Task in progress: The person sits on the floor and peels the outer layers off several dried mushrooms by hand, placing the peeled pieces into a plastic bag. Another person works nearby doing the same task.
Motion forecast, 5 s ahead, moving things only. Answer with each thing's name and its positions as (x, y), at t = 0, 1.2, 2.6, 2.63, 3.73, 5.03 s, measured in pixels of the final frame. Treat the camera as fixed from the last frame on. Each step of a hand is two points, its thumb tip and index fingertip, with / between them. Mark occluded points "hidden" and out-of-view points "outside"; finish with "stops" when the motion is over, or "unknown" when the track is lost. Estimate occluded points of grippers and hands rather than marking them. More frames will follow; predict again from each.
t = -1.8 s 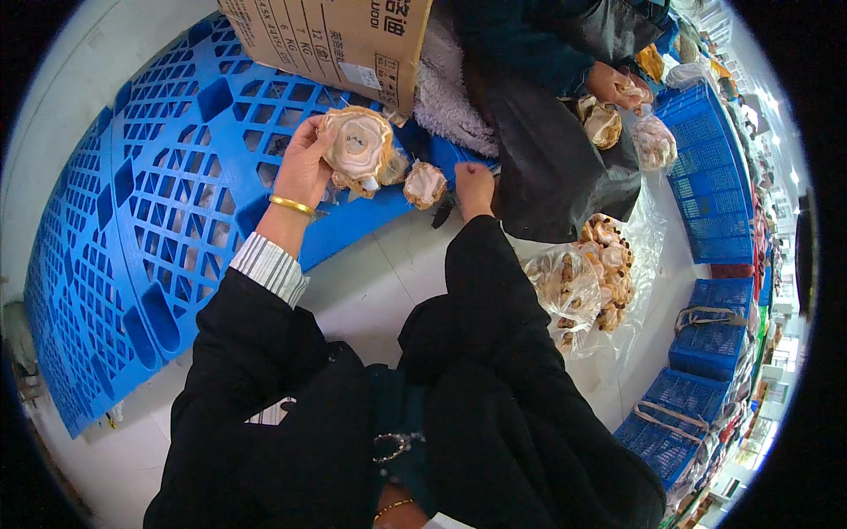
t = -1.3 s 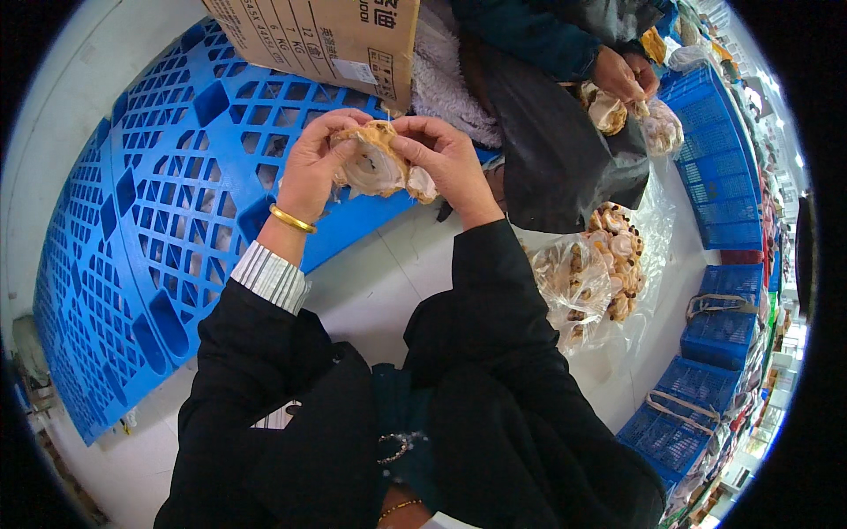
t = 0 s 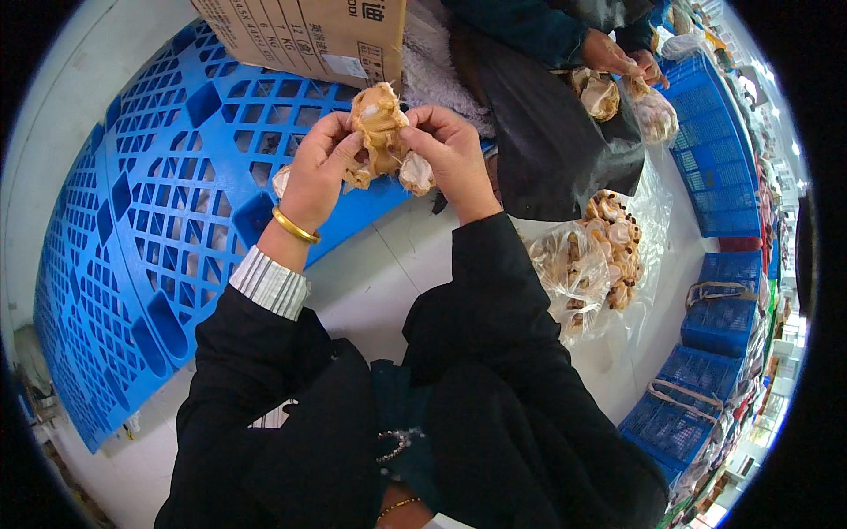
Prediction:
tan and cream mushroom-like plush piece: (379, 127) (383, 160) (391, 154) (391, 153) (398, 162) (402, 171)
left hand: (359, 133)/(365, 129) (378, 141)/(378, 143) (380, 142)/(379, 145) (379, 142)/(379, 144) (384, 153)/(381, 150) (380, 150)/(381, 150)
right hand: (404, 130)/(402, 128) (395, 143)/(394, 137) (404, 136)/(400, 136) (402, 138)/(400, 137) (404, 142)/(403, 145) (403, 146)/(396, 152)

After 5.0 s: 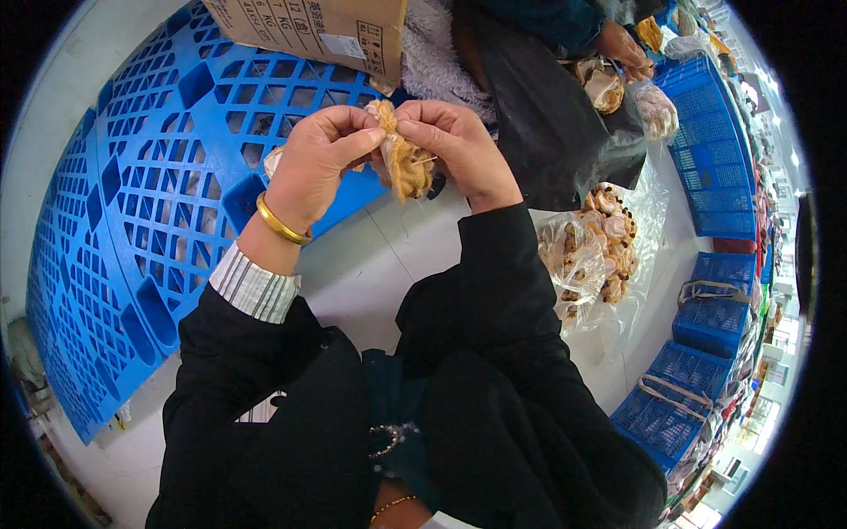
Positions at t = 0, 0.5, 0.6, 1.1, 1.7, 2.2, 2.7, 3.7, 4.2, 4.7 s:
tan and cream mushroom-like plush piece: (401, 152) (401, 148) (399, 148) (378, 144) (373, 148) (372, 147) (371, 150) (358, 138) (359, 139) (348, 146)
left hand: (378, 129)/(379, 129) (385, 138)/(380, 132) (381, 139)/(377, 131) (361, 151)/(360, 138) (352, 150)/(357, 137) (348, 147)/(353, 141) (347, 149)/(349, 140) (320, 131)/(337, 121) (318, 126)/(338, 121) (330, 138)/(339, 126)
right hand: (403, 126)/(394, 131) (405, 125)/(396, 131) (402, 127)/(395, 134) (386, 160)/(391, 144) (386, 159)/(394, 137) (391, 139)/(394, 123) (384, 122)/(375, 135) (379, 140)/(379, 137) (389, 132)/(384, 132) (375, 144)/(373, 139)

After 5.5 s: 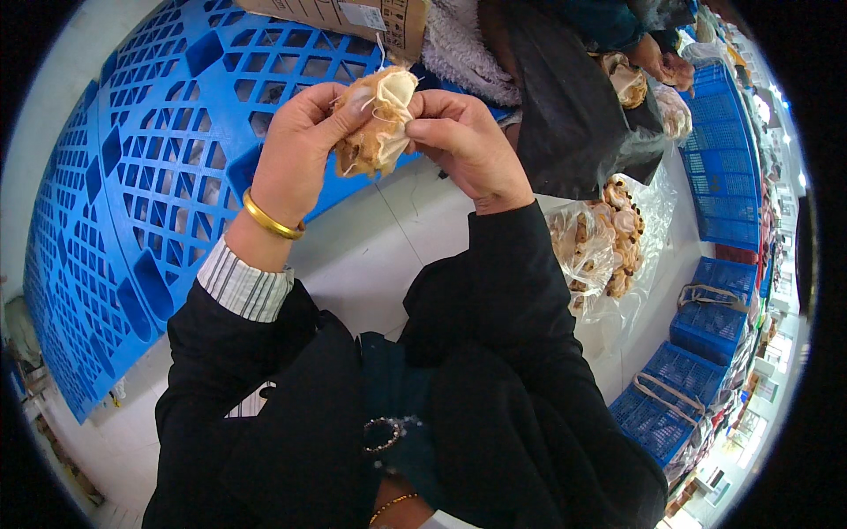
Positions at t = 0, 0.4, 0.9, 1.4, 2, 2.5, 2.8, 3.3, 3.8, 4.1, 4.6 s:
left hand: (362, 100)/(369, 104) (367, 102)/(347, 94) (383, 126)/(367, 115) (371, 112)/(369, 113) (354, 101)/(370, 111) (356, 99)/(363, 108) (356, 99)/(365, 110) (341, 96)/(358, 101) (354, 97)/(364, 114) (376, 118)/(370, 123) (343, 115)/(357, 118)
right hand: (407, 125)/(396, 124) (411, 110)/(403, 114) (403, 112)/(393, 113) (395, 115)/(389, 115) (383, 132)/(383, 127) (405, 107)/(392, 118) (409, 104)/(396, 114) (382, 125)/(382, 122) (407, 95)/(397, 104) (399, 100)/(396, 107) (412, 89)/(401, 92)

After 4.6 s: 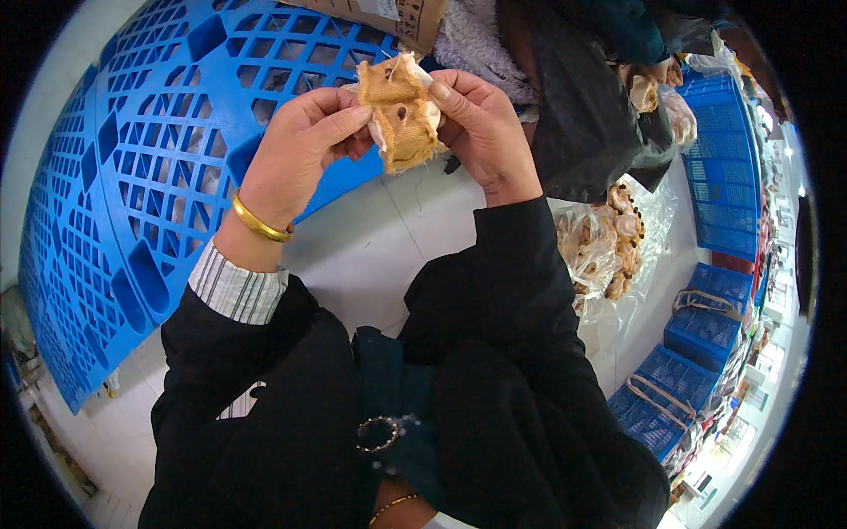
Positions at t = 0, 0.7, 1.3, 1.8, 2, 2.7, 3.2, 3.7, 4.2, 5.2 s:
tan and cream mushroom-like plush piece: (400, 114) (389, 107) (390, 122) (390, 122) (389, 119) (387, 103) (387, 104) (381, 107) stops
left hand: (360, 107)/(373, 111) (354, 107)/(362, 108) (369, 118)/(370, 120) (370, 114)/(372, 117) (360, 110)/(362, 110) (331, 94)/(338, 96) (340, 101)/(341, 100) (374, 122)/(364, 96) (351, 115)/(349, 103) (329, 98)/(344, 90)
right hand: (435, 83)/(421, 86) (432, 79)/(424, 79) (407, 101)/(400, 109) (408, 93)/(400, 104) (409, 94)/(398, 107) (438, 80)/(414, 91) (437, 83)/(412, 88) (410, 98)/(397, 102) (432, 86)/(415, 93) (394, 128)/(399, 103)

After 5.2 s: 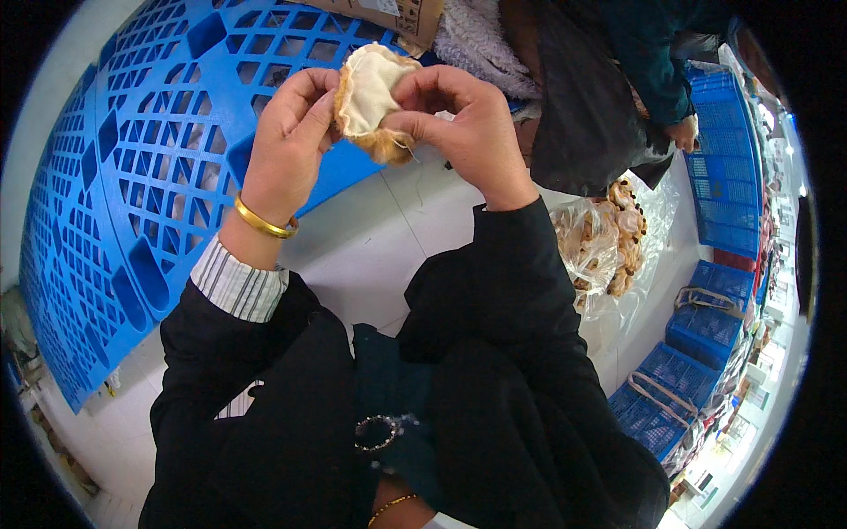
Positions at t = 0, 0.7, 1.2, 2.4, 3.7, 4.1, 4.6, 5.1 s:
tan and cream mushroom-like plush piece: (376, 102) (374, 123) (384, 127) (374, 110) (374, 117) (373, 117) (376, 119) (393, 113)
left hand: (329, 90)/(343, 83) (356, 106)/(353, 96) (366, 110)/(358, 103) (359, 109)/(355, 106) (364, 119)/(356, 112) (364, 117)/(359, 110) (364, 123)/(372, 106) (373, 114)/(385, 101)
right hand: (394, 119)/(399, 95) (380, 118)/(388, 109) (390, 110)/(394, 114) (379, 122)/(386, 114) (389, 120)/(388, 112) (383, 118)/(383, 114) (394, 115)/(388, 110) (414, 96)/(408, 105)

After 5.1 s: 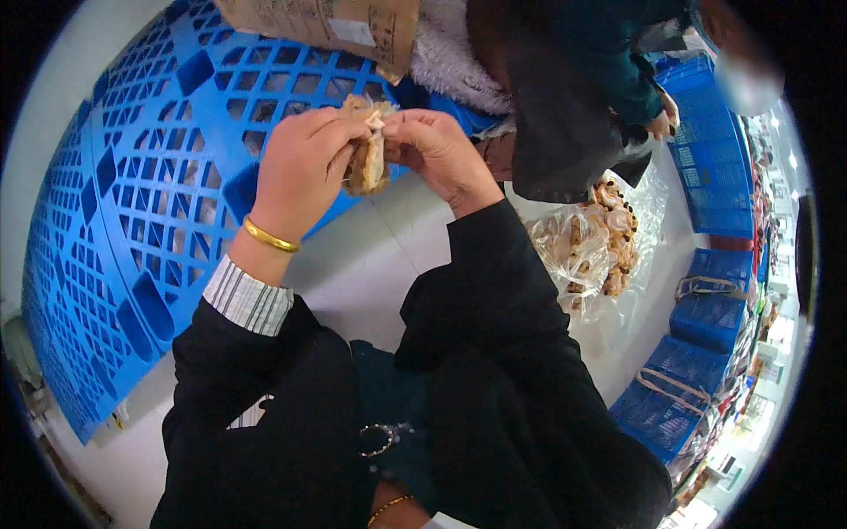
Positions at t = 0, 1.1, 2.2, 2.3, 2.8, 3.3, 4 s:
tan and cream mushroom-like plush piece: (368, 144) (460, 121) (417, 136) (415, 137) (413, 149) stops
tan and cream mushroom-like plush piece: hidden (389, 146) (334, 126) (333, 127) (340, 105) (352, 96) (375, 91)
left hand: (351, 146)/(360, 134) (459, 93)/(481, 91) (377, 129)/(359, 130) (372, 127)/(357, 128) (310, 102)/(311, 98) (310, 107)/(309, 94) (345, 116)/(337, 109)
right hand: (387, 126)/(382, 134) (494, 104)/(474, 106) (413, 141)/(422, 132) (413, 141)/(423, 133) (404, 104)/(416, 106) (391, 92)/(392, 97) (412, 80)/(398, 82)

